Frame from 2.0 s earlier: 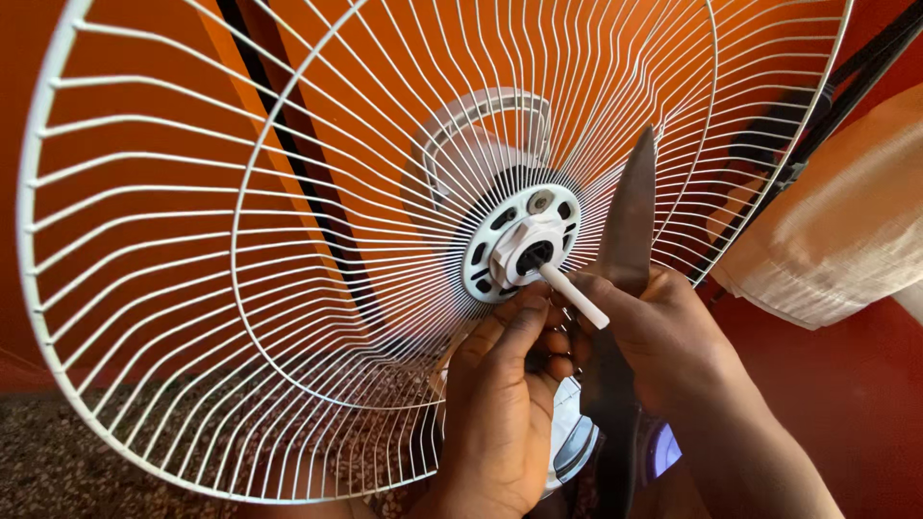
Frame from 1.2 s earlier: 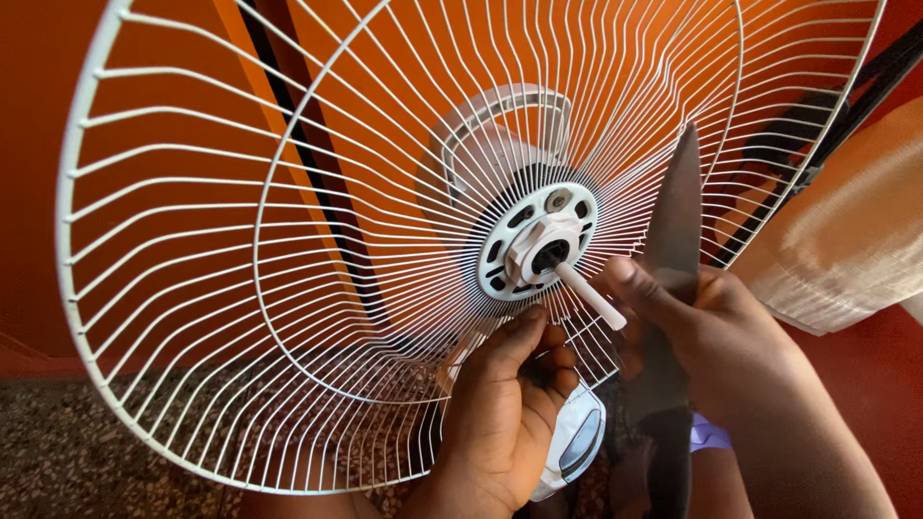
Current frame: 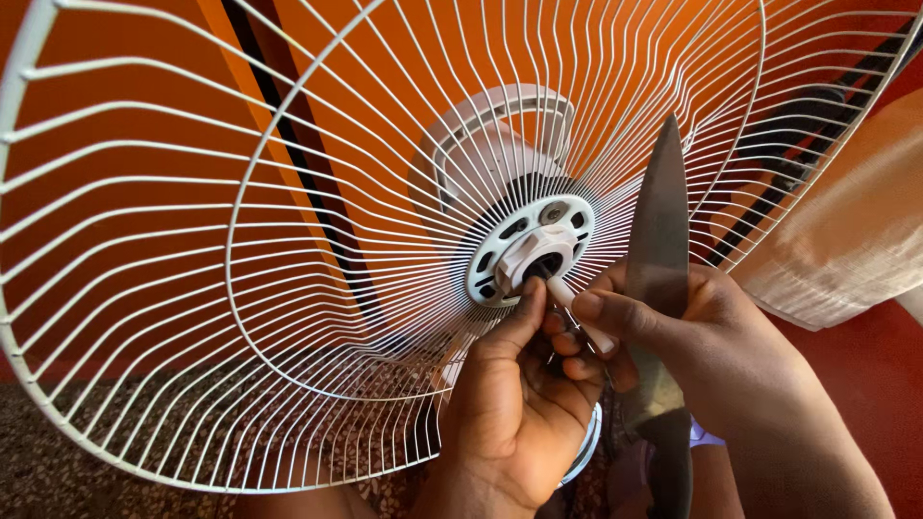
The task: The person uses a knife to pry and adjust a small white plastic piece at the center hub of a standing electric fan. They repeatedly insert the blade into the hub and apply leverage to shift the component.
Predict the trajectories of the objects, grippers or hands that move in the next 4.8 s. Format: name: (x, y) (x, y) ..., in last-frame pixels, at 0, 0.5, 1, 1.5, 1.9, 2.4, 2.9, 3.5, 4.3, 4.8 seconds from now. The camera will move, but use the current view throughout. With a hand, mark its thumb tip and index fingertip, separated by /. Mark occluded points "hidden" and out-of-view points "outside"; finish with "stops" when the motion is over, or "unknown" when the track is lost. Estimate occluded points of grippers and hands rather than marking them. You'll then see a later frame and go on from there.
large kitchen knife: (658, 310) (657, 308) (657, 301) (672, 297) (689, 298) (684, 313) stops
small white plastic sleeve: (577, 310) (579, 307) (586, 304) (574, 296) (583, 284) stops
left hand: (528, 286)/(547, 303) (517, 306)/(542, 313) (513, 299)/(532, 306) (532, 277)/(562, 270) (539, 283)/(553, 291) (530, 268)/(565, 260) (529, 273)/(545, 289) (545, 273)/(557, 298) (526, 283)/(559, 276) (537, 274)/(551, 287)
right hand: (585, 302)/(591, 330) (592, 304)/(593, 318) (590, 291)/(596, 317) (597, 294)/(599, 321) (623, 296)/(629, 326) (617, 300)/(623, 340) (614, 301)/(626, 343) (616, 303)/(628, 341) (618, 303)/(633, 348) (611, 302)/(631, 343)

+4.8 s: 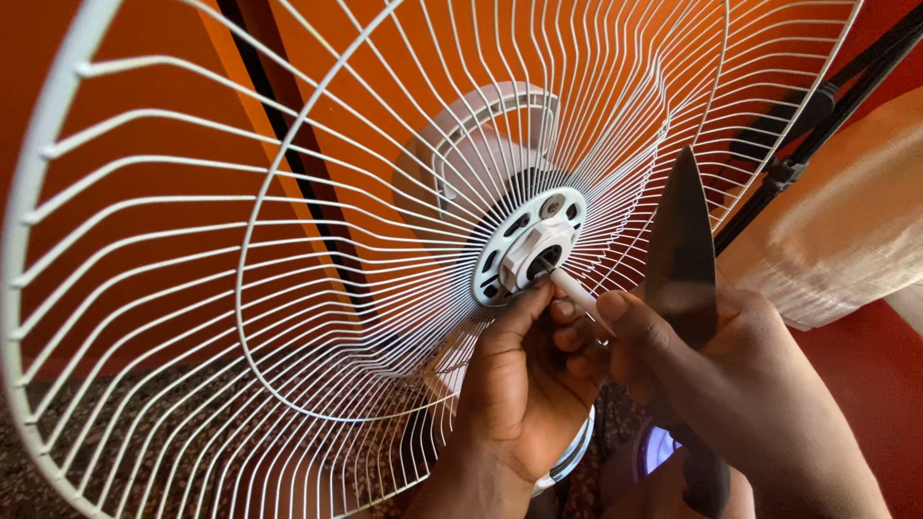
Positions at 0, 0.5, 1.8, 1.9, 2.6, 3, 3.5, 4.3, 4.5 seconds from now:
large kitchen knife: (682, 317) (683, 318) (691, 295) (695, 294) (683, 295) (674, 297) (685, 302) (683, 318) (682, 313)
left hand: (540, 282)/(555, 296) (545, 278)/(571, 299) (536, 286)/(557, 300) (536, 285)/(559, 297) (538, 264)/(555, 293) (531, 276)/(547, 296) (565, 292)/(601, 286) (535, 279)/(562, 289) (530, 274)/(557, 297)
right hand: (615, 309)/(636, 349) (621, 312)/(624, 343) (602, 317)/(618, 309) (609, 325)/(633, 315) (589, 327)/(611, 306) (597, 322)/(623, 296) (603, 321)/(621, 321) (613, 299)/(610, 314) (610, 310)/(607, 321)

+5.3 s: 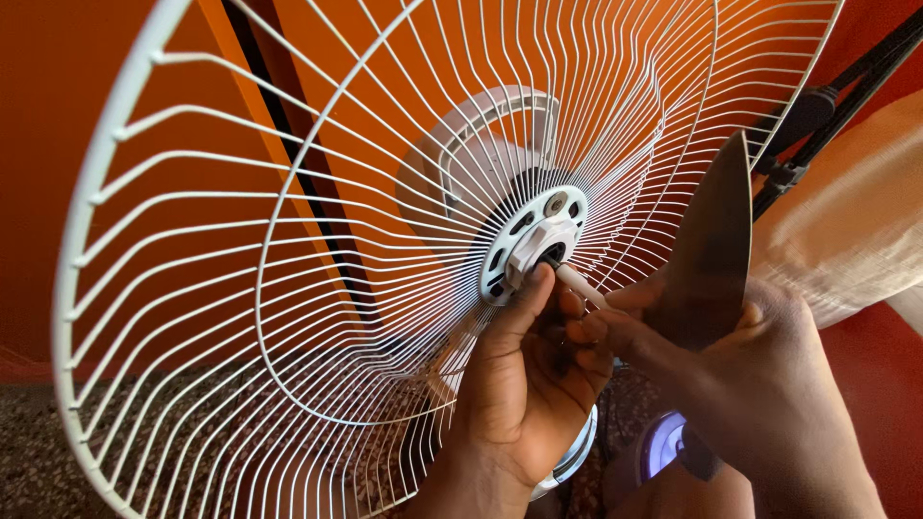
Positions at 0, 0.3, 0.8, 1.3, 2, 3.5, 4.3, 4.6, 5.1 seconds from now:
large kitchen knife: (707, 296) (713, 297) (714, 310) (713, 306) (708, 307) (702, 315) (696, 311) (682, 318) (688, 320)
left hand: (539, 272)/(557, 305) (544, 274)/(556, 298) (541, 281)/(557, 300) (537, 291)/(549, 307) (544, 278)/(548, 302) (527, 291)/(535, 315) (534, 292)/(551, 300) (537, 298)/(556, 303) (527, 278)/(568, 280)
right hand: (615, 325)/(628, 307) (618, 337)/(632, 315) (606, 309)/(609, 299) (601, 324)/(621, 309) (606, 330)/(623, 314) (607, 327)/(626, 318) (619, 311)/(624, 335) (605, 318)/(611, 331) (606, 333)/(618, 329)

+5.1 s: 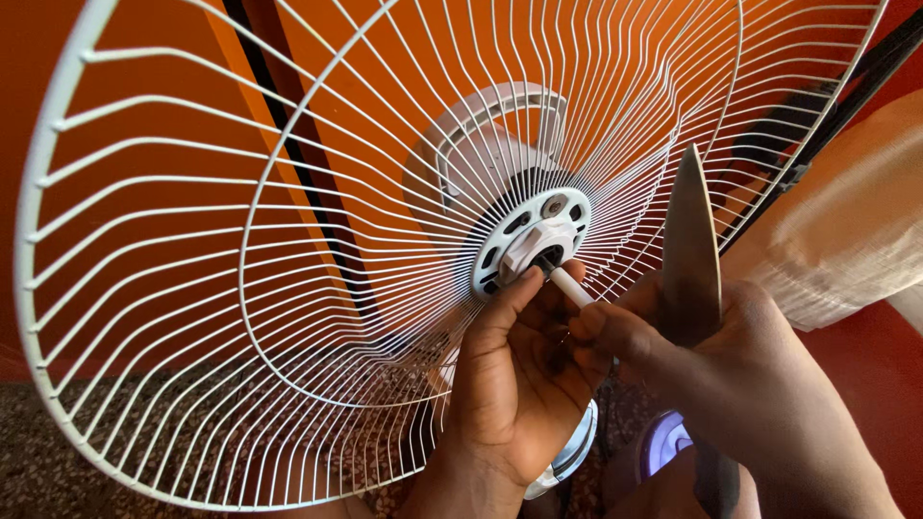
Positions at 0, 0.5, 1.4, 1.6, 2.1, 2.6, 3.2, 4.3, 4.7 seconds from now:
large kitchen knife: (692, 317) (696, 314) (707, 317) (703, 317) (683, 326) (701, 315) (692, 324) (677, 327) (676, 332)
left hand: (530, 273)/(572, 276) (536, 258)/(552, 300) (545, 276)/(566, 290) (544, 279)/(576, 281) (542, 281)/(568, 287) (541, 274)/(566, 287) (545, 275)/(562, 285) (543, 278)/(566, 300) (548, 276)/(556, 282)
right hand: (609, 329)/(622, 326) (603, 338)/(630, 335) (610, 324)/(631, 322) (606, 309)/(618, 313) (609, 308)/(606, 320) (634, 297)/(625, 306) (612, 303)/(619, 313) (623, 290)/(616, 337) (613, 300)/(609, 332)

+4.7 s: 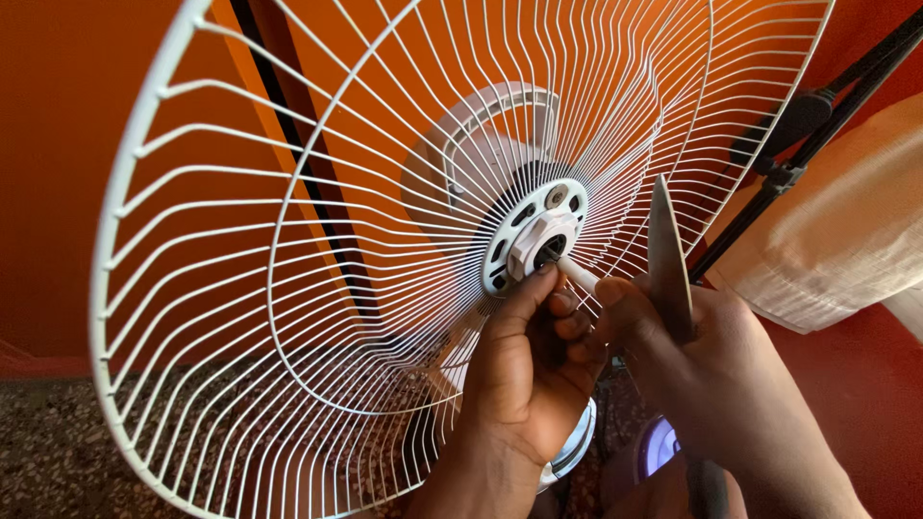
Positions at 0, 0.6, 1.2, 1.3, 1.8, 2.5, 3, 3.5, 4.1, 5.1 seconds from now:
large kitchen knife: (674, 324) (681, 325) (691, 327) (691, 327) (686, 329) (691, 324) (697, 317) (690, 319) (679, 314) (703, 313)
left hand: (546, 273)/(555, 279) (538, 277)/(551, 300) (535, 271)/(572, 274) (538, 261)/(566, 264) (541, 273)/(551, 283) (535, 281)/(543, 298) (527, 283)/(546, 293) (535, 274)/(540, 282) (538, 265)/(548, 293) (525, 287)/(535, 302)
right hand: (611, 294)/(608, 327) (597, 315)/(600, 310) (599, 312)/(602, 302) (606, 319)/(616, 312) (600, 319)/(601, 304) (596, 318)/(606, 302) (590, 309)/(603, 300) (596, 317)/(604, 303) (602, 288)/(608, 311) (598, 315)/(623, 304)

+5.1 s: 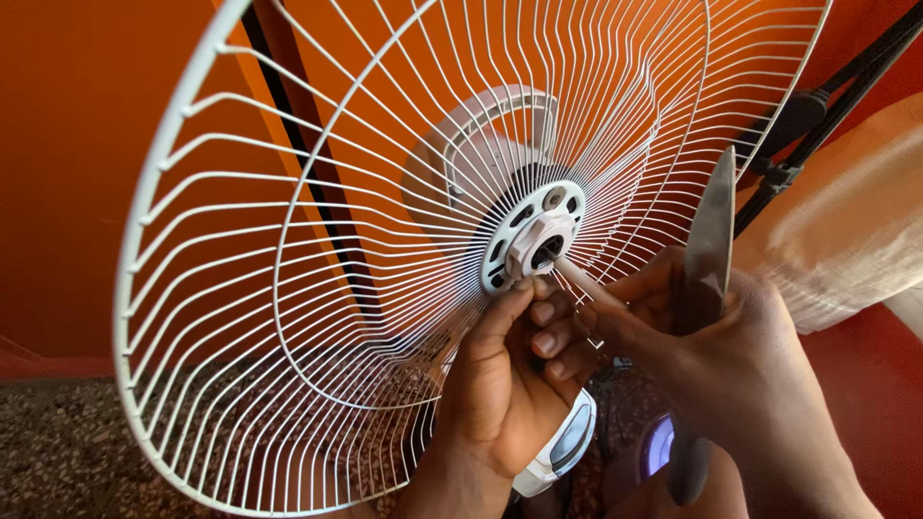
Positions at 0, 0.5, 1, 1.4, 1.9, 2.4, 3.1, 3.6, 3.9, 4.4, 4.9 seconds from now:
large kitchen knife: (701, 311) (720, 314) (707, 344) (710, 374) (683, 376) (711, 328) (645, 313) (699, 288) (687, 292) (671, 291) (645, 290)
small white plastic sleeve: (583, 281) (582, 286) (582, 290) (579, 287) (578, 289) (575, 286) (584, 305) (563, 312) stops
left hand: (525, 285)/(535, 300) (507, 290)/(523, 303) (532, 266)/(547, 285) (534, 270)/(540, 285) (535, 267)/(541, 293) (523, 277)/(528, 301) (560, 282)/(561, 282) (556, 292)/(567, 292) (559, 296)/(567, 296) (558, 289)/(559, 297) (556, 292)/(558, 287)
right hand: (598, 313)/(622, 302) (650, 273)/(628, 292) (648, 302)/(619, 327) (653, 332)/(634, 357) (645, 378)/(641, 355) (712, 313)/(668, 308) (634, 338)/(655, 333) (684, 332)/(674, 299) (690, 314)/(649, 277) (675, 312)/(640, 297) (658, 323)/(634, 307)

